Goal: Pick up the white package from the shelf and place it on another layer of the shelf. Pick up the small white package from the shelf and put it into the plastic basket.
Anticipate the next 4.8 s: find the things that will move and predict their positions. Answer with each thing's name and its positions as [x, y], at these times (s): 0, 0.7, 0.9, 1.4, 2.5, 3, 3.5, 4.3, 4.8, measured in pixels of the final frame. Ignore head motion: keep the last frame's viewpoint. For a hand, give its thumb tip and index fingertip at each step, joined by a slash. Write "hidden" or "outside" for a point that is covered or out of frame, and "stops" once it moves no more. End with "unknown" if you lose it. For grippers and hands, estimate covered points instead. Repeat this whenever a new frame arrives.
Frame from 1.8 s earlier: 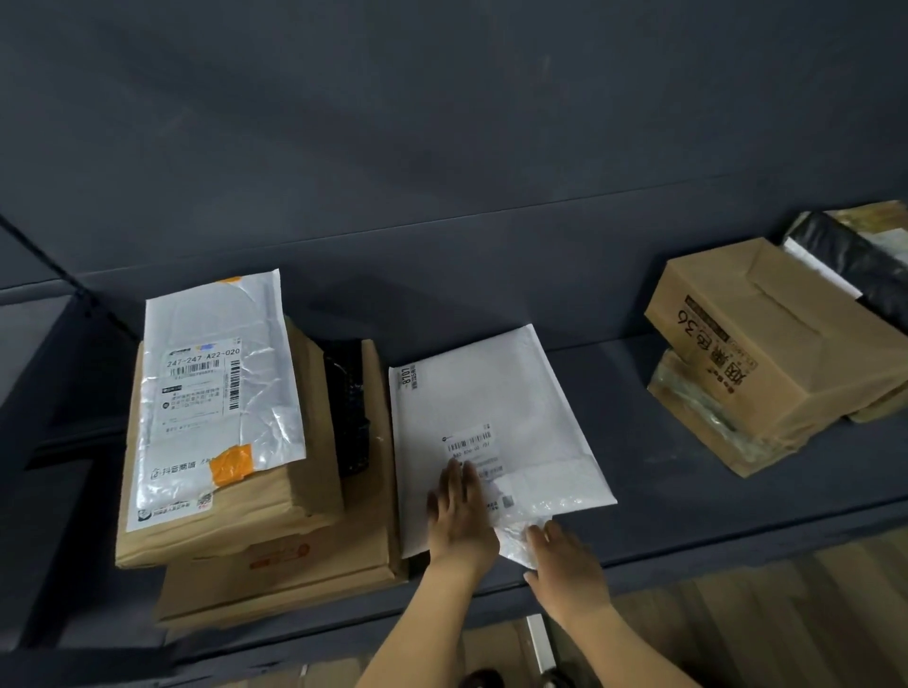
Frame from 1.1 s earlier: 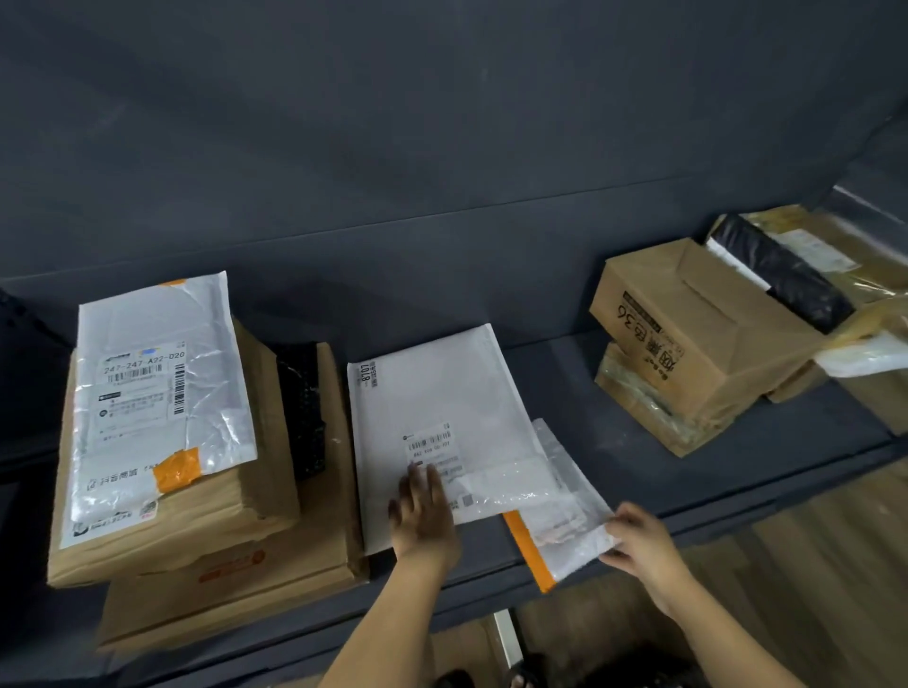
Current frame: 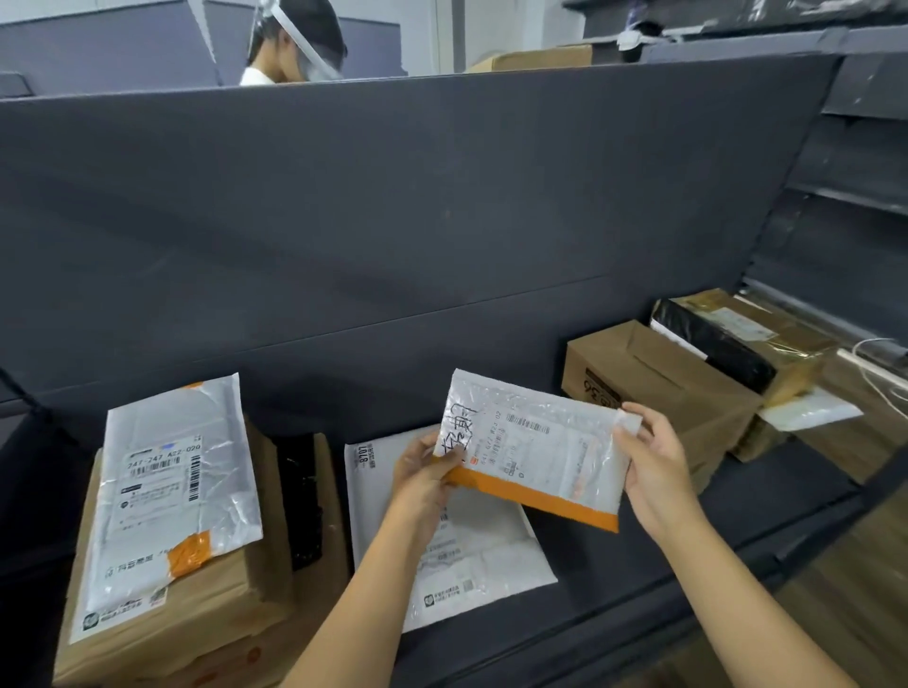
small white mailer with orange stripe: [539, 448] [564, 478] [635, 551] outside hidden hidden outside hidden hidden
left hand: [464, 454]/[460, 440] [541, 522]/[548, 511] [610, 609]/[621, 593] outside unknown
right hand: [614, 427]/[618, 407] [643, 521]/[651, 512] [715, 628]/[734, 619] outside unknown

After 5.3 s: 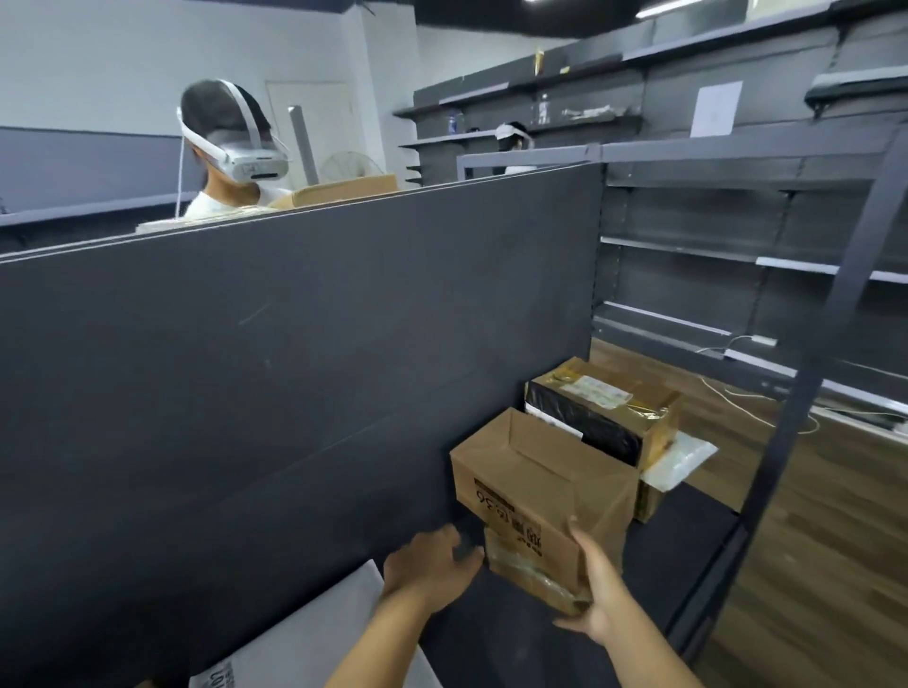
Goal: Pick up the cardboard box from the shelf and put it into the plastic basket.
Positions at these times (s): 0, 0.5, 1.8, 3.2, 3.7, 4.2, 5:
large cardboard box with black printing: [543, 488] [541, 505] [397, 642] outside [230, 607] [229, 604] outside
left hand: [482, 541]/[458, 537] [455, 550]/[441, 555] [238, 618]/[291, 630] outside/[302, 659] outside/[286, 623] outside outside
right hand: [560, 510]/[574, 552] [555, 528]/[555, 543] [514, 570]/[498, 566] [459, 493]/[462, 427] outside/[384, 612] outside/[372, 594] outside

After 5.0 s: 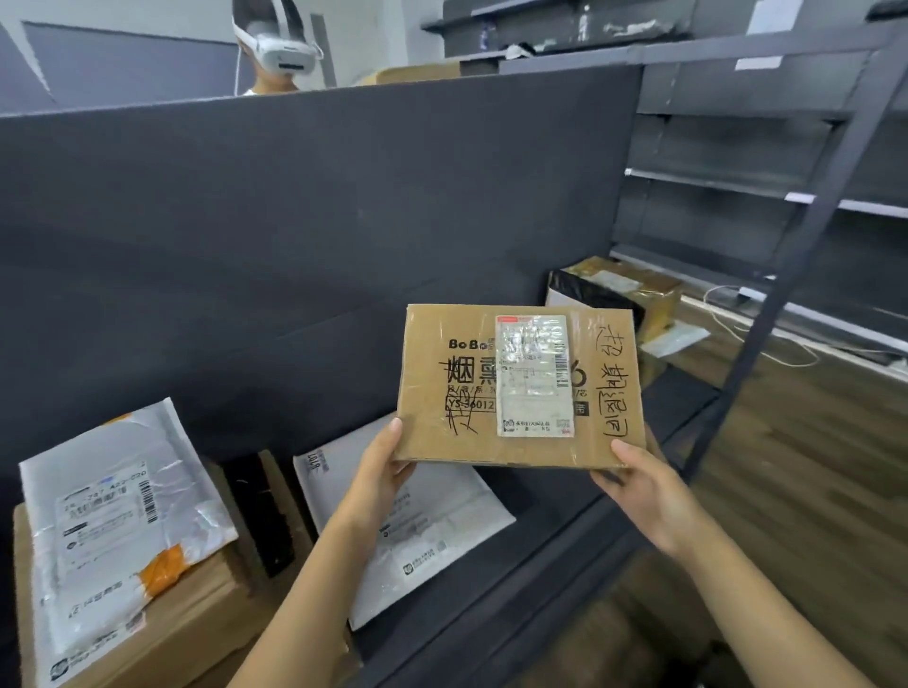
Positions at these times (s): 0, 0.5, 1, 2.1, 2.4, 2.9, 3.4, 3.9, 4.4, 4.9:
large cardboard box with black printing: [521, 386] [894, 614] outside outside outside outside outside stops
left hand: [405, 423]/[433, 418] [752, 599]/[725, 583] outside outside outside outside outside [678, 566]/[657, 562] [511, 469]/[506, 472] [520, 383]/[516, 381]
right hand: [594, 452]/[596, 412] outside outside outside outside outside outside [731, 556]/[730, 566] [586, 474]/[580, 451] [584, 404]/[607, 405]

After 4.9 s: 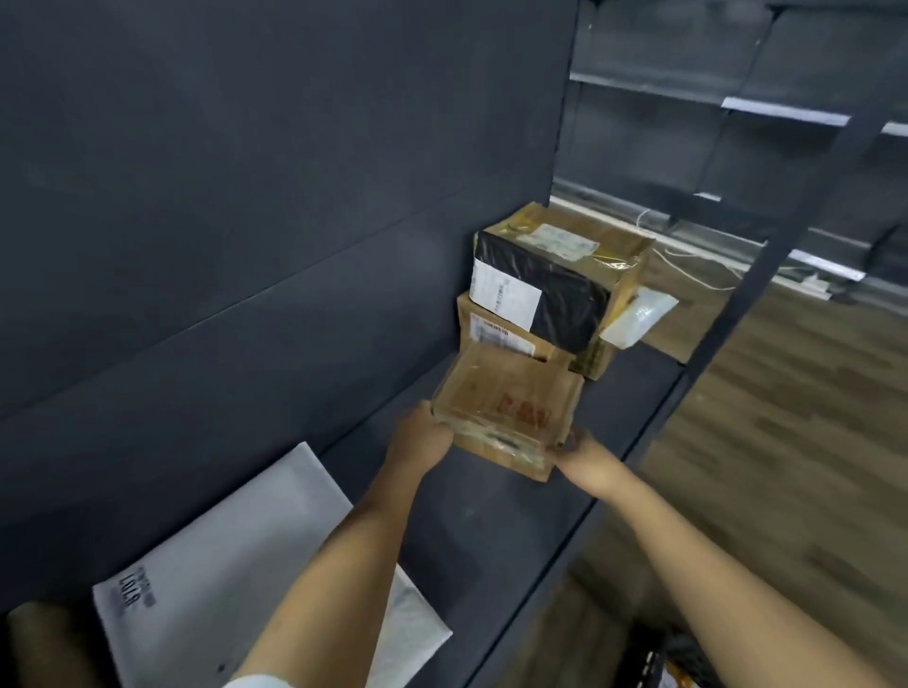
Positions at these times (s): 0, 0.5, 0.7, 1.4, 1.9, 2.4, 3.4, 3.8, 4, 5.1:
small taped cardboard box with red stamp: [506, 409] [504, 438] [494, 450] [467, 493] [373, 562] [384, 505] [327, 472] [467, 517] [605, 583] outside
left hand: [444, 420]/[439, 408] [438, 408]/[441, 424] [395, 405]/[416, 446] [310, 609]/[371, 533] outside outside/[163, 574] outside/[164, 618] [362, 629]/[363, 578] [542, 652]/[525, 594] outside
right hand: [536, 437]/[564, 424] [564, 423]/[552, 438] [576, 427]/[553, 438] [622, 551]/[541, 489] outside/[434, 582] outside/[451, 510] outside/[429, 496] outside/[590, 539] outside/[737, 624] outside

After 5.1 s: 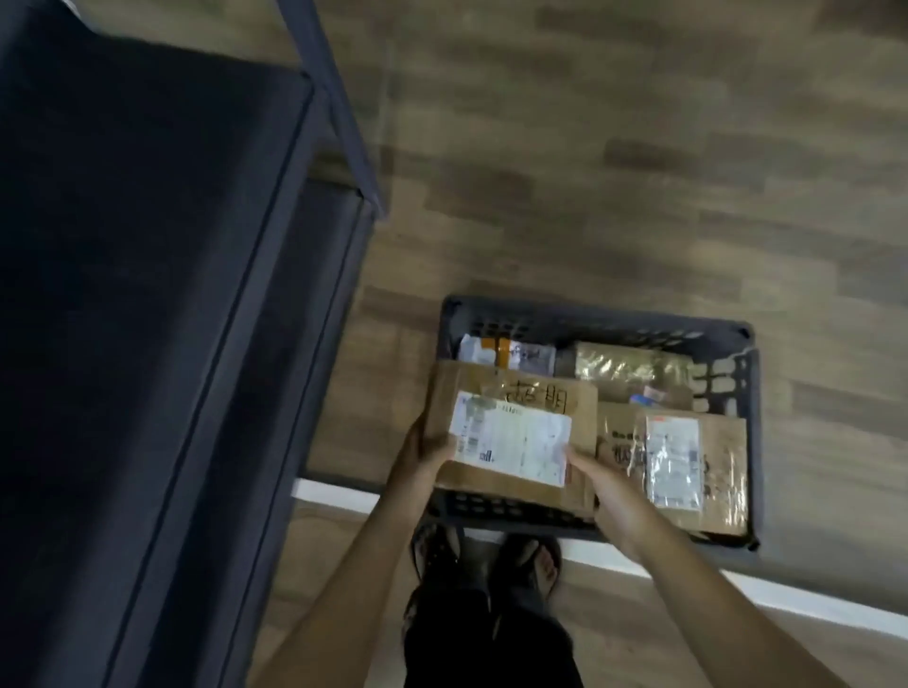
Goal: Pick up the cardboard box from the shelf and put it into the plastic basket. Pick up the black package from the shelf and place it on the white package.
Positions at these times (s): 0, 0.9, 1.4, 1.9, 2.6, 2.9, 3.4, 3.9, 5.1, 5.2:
small taped cardboard box with red stamp: [511, 437] [506, 451] [502, 444] [503, 448] [503, 453] [503, 453] hidden hidden hidden hidden
left hand: [451, 441]/[440, 418] [489, 495]/[461, 457] unknown
right hand: [558, 446]/[556, 434] [539, 475]/[566, 430] [532, 474]/[542, 437] [525, 492]/[521, 476] [523, 487]/[520, 453] [521, 444]/[516, 433] unknown

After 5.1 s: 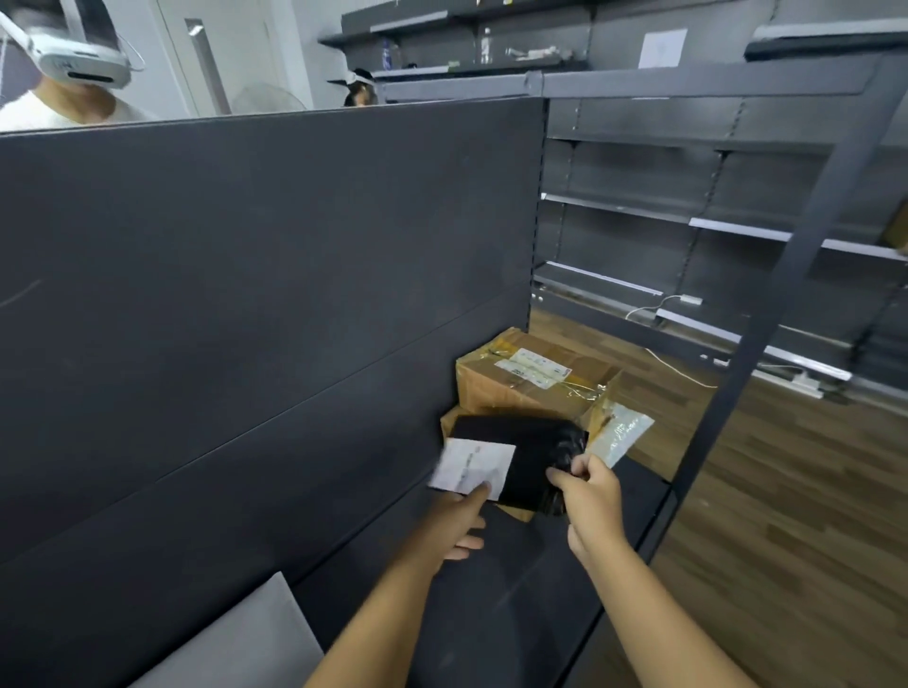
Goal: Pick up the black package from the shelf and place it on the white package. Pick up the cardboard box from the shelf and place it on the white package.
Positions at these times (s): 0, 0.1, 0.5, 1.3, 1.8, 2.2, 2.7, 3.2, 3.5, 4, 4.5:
black package with white label: [511, 461] [498, 456] [474, 568] [126, 679] outside outside outside outside outside stops
left hand: [491, 481]/[489, 502] [499, 484]/[500, 491] [425, 632]/[446, 549] outside outside outside outside outside outside/[295, 661] [572, 613]/[537, 536] [521, 531]/[502, 480]
right hand: [550, 470]/[577, 477] [550, 487]/[577, 484] [532, 596]/[523, 574] outside outside outside outside outside outside/[375, 622] [672, 581]/[692, 536] [598, 471]/[604, 479]

